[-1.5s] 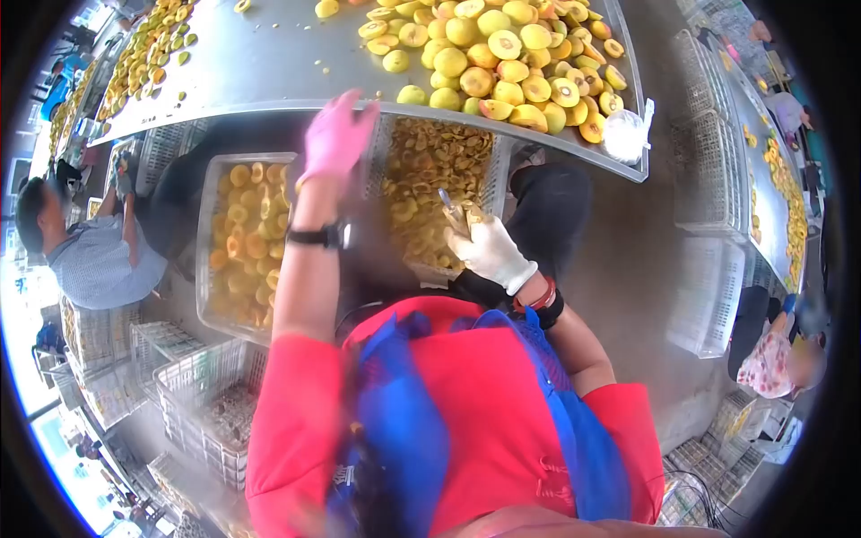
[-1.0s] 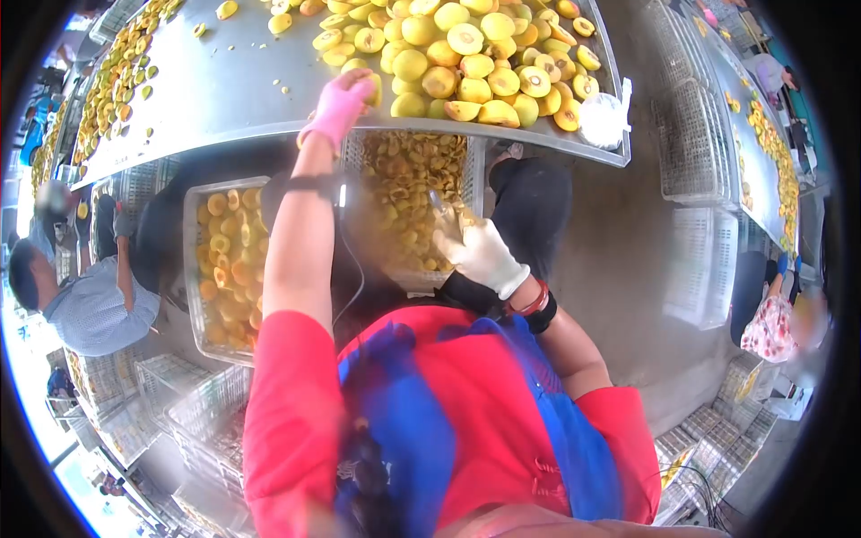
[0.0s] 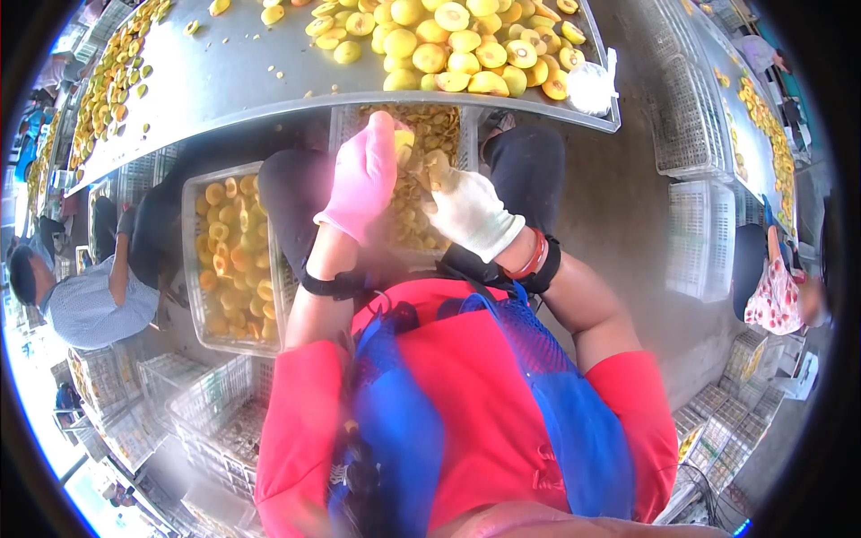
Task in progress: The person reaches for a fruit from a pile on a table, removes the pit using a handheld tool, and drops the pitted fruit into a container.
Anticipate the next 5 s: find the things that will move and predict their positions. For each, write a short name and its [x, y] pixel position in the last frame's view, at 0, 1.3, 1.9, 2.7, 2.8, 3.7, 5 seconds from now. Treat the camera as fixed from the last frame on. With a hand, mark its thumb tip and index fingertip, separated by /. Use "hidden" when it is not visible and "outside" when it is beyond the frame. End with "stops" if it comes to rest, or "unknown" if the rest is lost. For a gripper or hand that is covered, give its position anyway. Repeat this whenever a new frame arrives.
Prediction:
metal pitting tool: [422, 172] [428, 158] [421, 171] [439, 145] [437, 148] [434, 153] [439, 185]
yellow peach half: [402, 141] [402, 134] [392, 147] [371, 119] [376, 121] [420, 120] [440, 153]
left hand: [380, 114]/[407, 140] [336, 95]/[428, 106] [350, 97]/[419, 128] [326, 103]/[385, 80] [332, 105]/[388, 79] [386, 91]/[403, 94] [408, 115]/[454, 146]
right hand: [425, 199]/[425, 173] [418, 191]/[413, 190] [416, 197]/[407, 179] [419, 177]/[423, 154] [414, 178]/[419, 153] [422, 180]/[433, 150] [433, 212]/[421, 214]

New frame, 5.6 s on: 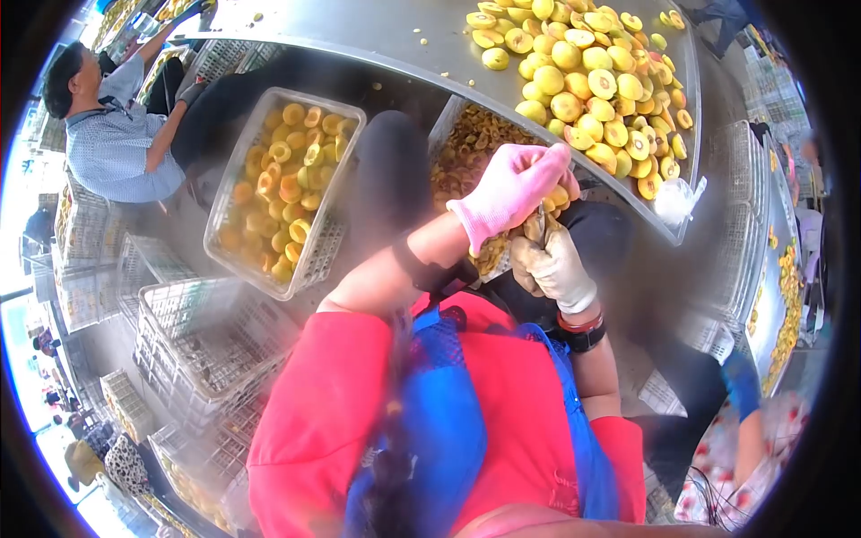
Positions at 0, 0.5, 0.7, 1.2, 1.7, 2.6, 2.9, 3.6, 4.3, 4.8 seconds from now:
metal pitting tool: [537, 226] [506, 204] [509, 203] [512, 204] [524, 188] [556, 128] [553, 151] [542, 181] [516, 197] [524, 180]
yellow peach half: hidden hidden hidden hidden hidden [534, 77] [557, 118] [516, 100] hidden hidden
left hand: [565, 150]/[570, 191] [296, 63]/[311, 68] [319, 94]/[309, 92] [326, 151]/[325, 145] [396, 36]/[391, 38] [538, 63]/[539, 68] [551, 98]/[557, 99] [507, 68]/[519, 74] [360, 128]/[348, 119] [465, 56]/[454, 38]
right hand: [513, 240]/[517, 236] [503, 222]/[510, 212] [500, 210]/[510, 196] [502, 214]/[507, 207] [512, 197]/[527, 187] [541, 137]/[553, 123] [535, 164]/[548, 144] [533, 197]/[531, 205] [503, 203]/[506, 198] [515, 191]/[520, 187]

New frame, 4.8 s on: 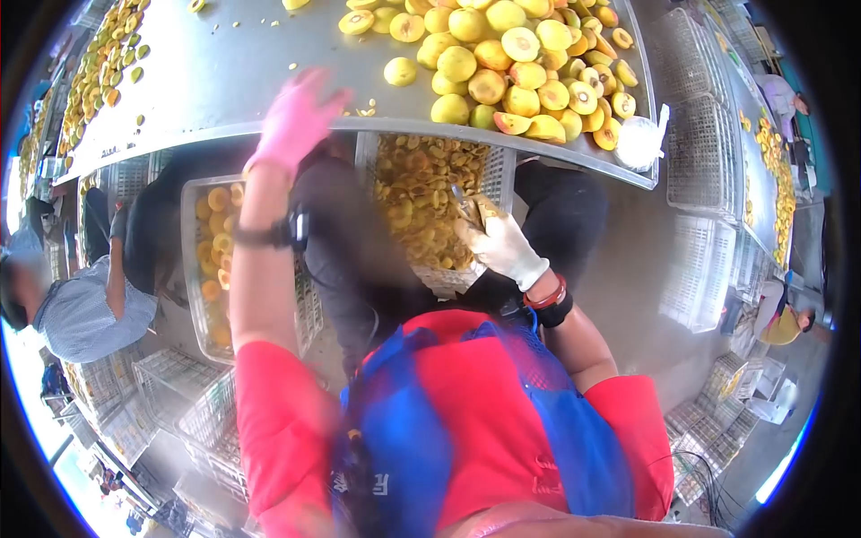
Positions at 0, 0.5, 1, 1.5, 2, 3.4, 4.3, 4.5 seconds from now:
metal pitting tool: [465, 207] [495, 217] [497, 231] [497, 251] [488, 256] [452, 233] [459, 224] [467, 218]
yellow peach half: [400, 71] [422, 76] [453, 188] [484, 219] [486, 217] hidden hidden hidden
left hand: [345, 94]/[327, 72] [436, 70]/[434, 62] [436, 164]/[479, 150] [463, 216]/[516, 203] [462, 196]/[511, 208] [266, 196]/[245, 193] [222, 203]/[215, 205] [299, 103]/[295, 87]
right hand: [460, 225]/[464, 215] [489, 239]/[496, 222] [486, 259]/[507, 240] [474, 279]/[482, 244] [472, 277]/[471, 252] [440, 252]/[441, 244] [454, 241]/[459, 222] [461, 229]/[469, 208]

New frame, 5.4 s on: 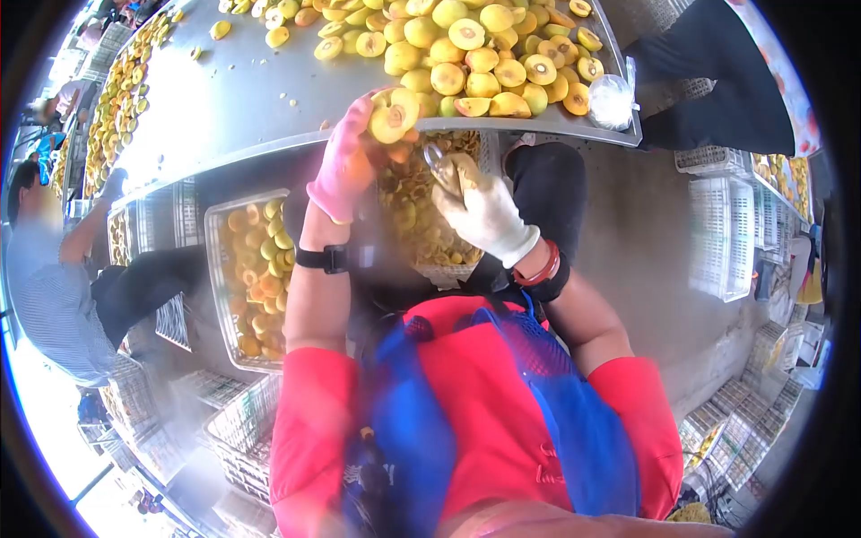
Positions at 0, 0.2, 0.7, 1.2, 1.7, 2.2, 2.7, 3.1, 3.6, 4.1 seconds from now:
metal pitting tool: [443, 168] [437, 168] [437, 191] [432, 203] [431, 208] [423, 214] [424, 218] [400, 223] [406, 231] [431, 218]
yellow peach half: [394, 116] [400, 147] [407, 175] [409, 175] [413, 176] [402, 185] [393, 188] [374, 194] [299, 181] hidden
left hand: [356, 99]/[400, 94] [368, 124]/[413, 118] [359, 143]/[424, 139] [359, 141]/[426, 150] [370, 147]/[425, 155] [358, 153]/[418, 166] [352, 170]/[403, 169] [335, 168]/[388, 183] [241, 164]/[296, 151] [251, 206]/[239, 213]
right hand: [438, 190]/[447, 168] [436, 189]/[443, 167] [429, 219]/[434, 195] [422, 223]/[417, 185] [415, 231]/[408, 216] [416, 235]/[411, 220] [419, 244]/[403, 230] [394, 252]/[396, 251] [407, 259]/[410, 261] [428, 235]/[433, 223]

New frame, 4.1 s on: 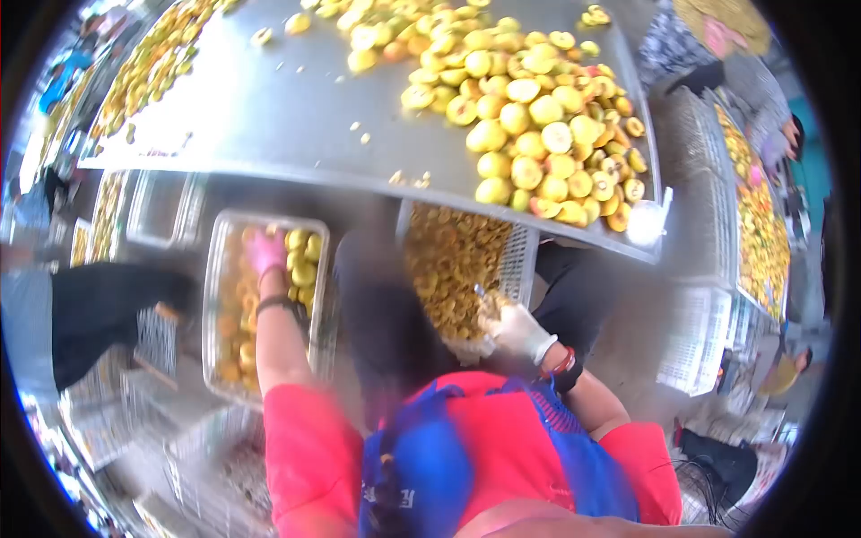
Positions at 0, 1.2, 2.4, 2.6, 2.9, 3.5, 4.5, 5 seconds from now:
metal pitting tool: [486, 301] [501, 275] [540, 285] [555, 289] [546, 286] [543, 308] [522, 313] [528, 325]
yellow peach half: hidden hidden [489, 151] [518, 216] [530, 272] [556, 288] [526, 289] [540, 298]
left hand: [278, 228]/[260, 230] [443, 61]/[416, 41] [511, 142]/[491, 132] [508, 174]/[532, 180] [521, 237]/[541, 229] [547, 284]/[552, 264] [507, 254]/[539, 264] [531, 282]/[544, 288]
right hand: [482, 317]/[484, 306] [497, 291]/[501, 288] [532, 305]/[540, 287] [541, 308]/[559, 282] [531, 311]/[552, 286] [527, 334]/[530, 320] [510, 338]/[502, 319] [512, 344]/[516, 342]

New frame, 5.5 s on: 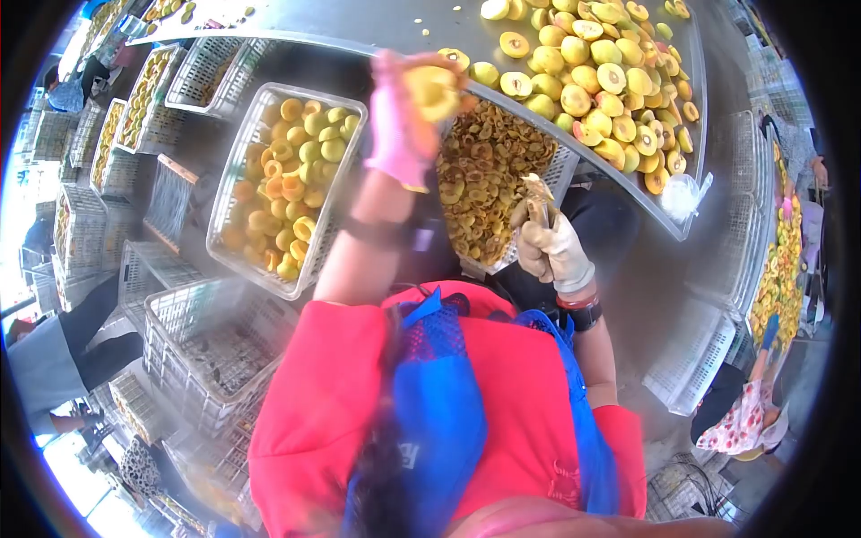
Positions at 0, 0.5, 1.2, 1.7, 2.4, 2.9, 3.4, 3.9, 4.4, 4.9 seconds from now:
metal pitting tool: [537, 204] [515, 205] [507, 178] [529, 192] [560, 199] [562, 211] [549, 230] [548, 241] [518, 222] [503, 202]
yellow peach half: [453, 59] [453, 59] [453, 59] [467, 58] [544, 153] [569, 190] [562, 202] [568, 209] hidden hidden
left hand: [376, 52]/[439, 60] [300, 97]/[278, 99] [397, 38]/[375, 34] [475, 73]/[468, 40] [559, 167]/[568, 133] [565, 160]/[592, 167] [563, 159]/[585, 197] [569, 162]/[581, 200] [320, 124]/[300, 108] [296, 93]/[270, 92]
right hand: [516, 229]/[513, 223] [505, 216]/[513, 211] [499, 193]/[505, 185] [520, 204]/[531, 197] [542, 215]/[561, 194] [543, 230]/[556, 207] [534, 254]/[534, 239] [521, 260]/[519, 257] [506, 234]/[506, 229] [487, 209]/[489, 206]

